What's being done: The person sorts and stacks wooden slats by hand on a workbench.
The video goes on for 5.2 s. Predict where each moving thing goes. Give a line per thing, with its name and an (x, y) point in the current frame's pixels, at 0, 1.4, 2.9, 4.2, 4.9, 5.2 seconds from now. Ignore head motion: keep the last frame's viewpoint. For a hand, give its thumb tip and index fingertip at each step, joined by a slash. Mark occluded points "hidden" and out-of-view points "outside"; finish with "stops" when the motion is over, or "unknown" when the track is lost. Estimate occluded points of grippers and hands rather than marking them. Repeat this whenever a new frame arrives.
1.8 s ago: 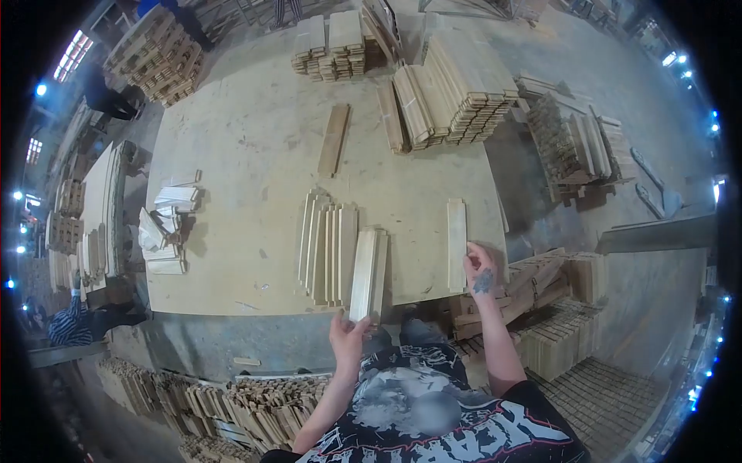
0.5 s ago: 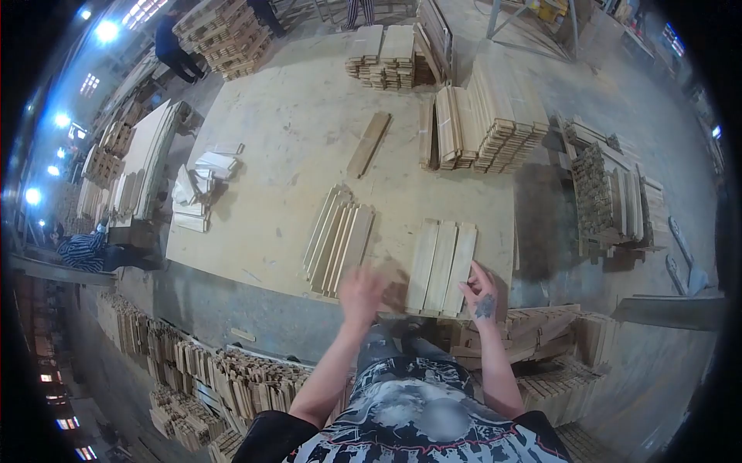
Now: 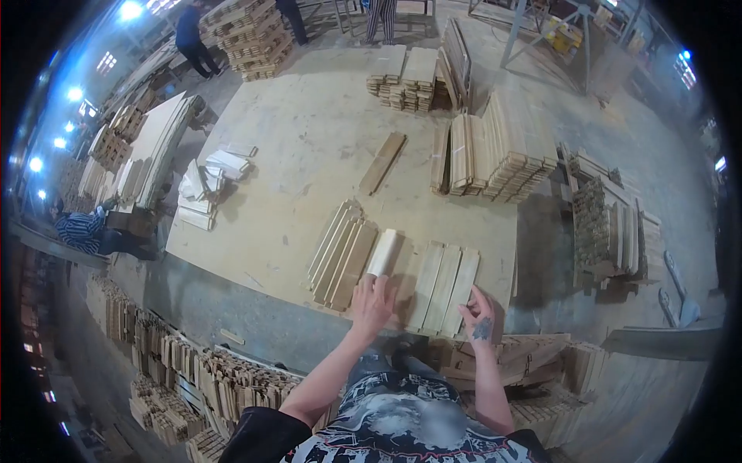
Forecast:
pale wooden slat: (325, 240) (325, 240) (325, 240) (325, 240) (290, 229) (304, 253)
brown wooden slat: (332, 247) (332, 247) (332, 247) (315, 238) (319, 259) (319, 259)
pale wooden slat: (337, 255) (337, 255) (331, 250) (310, 275) stops
tan wooden slat with white mark: (355, 265) (371, 265) (375, 276) stops
pale wooden slat: (378, 264) (411, 282) stops
pale wooden slat: (463, 293) (446, 295) stops
left hand: (390, 290)/(383, 279) (374, 281)/(363, 266) (334, 276)/(324, 261) (299, 252)/(296, 245) (279, 246)/(279, 242) (298, 268)/(295, 263)

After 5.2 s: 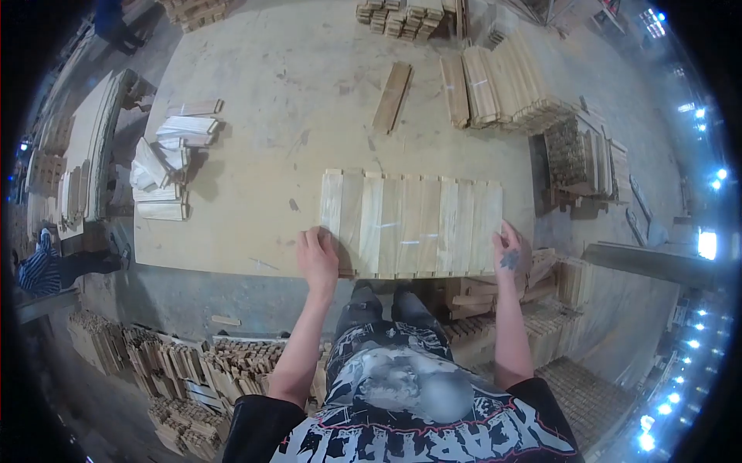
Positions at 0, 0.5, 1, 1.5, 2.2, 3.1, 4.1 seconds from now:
pale wooden slat: (330, 218) (294, 242) stops
brown wooden slat: (350, 222) (350, 222) (304, 248) (239, 231) stops
tan wooden slat with white mark: (391, 225) (391, 225) (391, 225) (391, 225) (354, 253) (301, 246) (308, 246)
tan wooden slat with white mark: (410, 226) (410, 226) (410, 226) (410, 226) (373, 242) (341, 236) (345, 246)
brown wooden slat with white mark: (429, 226) (429, 226) (429, 226) (429, 226) (394, 242) (361, 236) (360, 248)
left hand: (323, 237)/(318, 232) (297, 296)/(296, 297) (288, 292)/(292, 298) (279, 293)/(289, 301) (348, 284)/(357, 288) (319, 289)/(323, 292) (320, 289)/(325, 291)
right hand: (494, 236)/(502, 222) (459, 288)/(461, 279) (392, 290)/(382, 292) (399, 281)/(390, 281) (392, 285)/(380, 285) (347, 290)/(347, 293) (343, 290)/(343, 294)

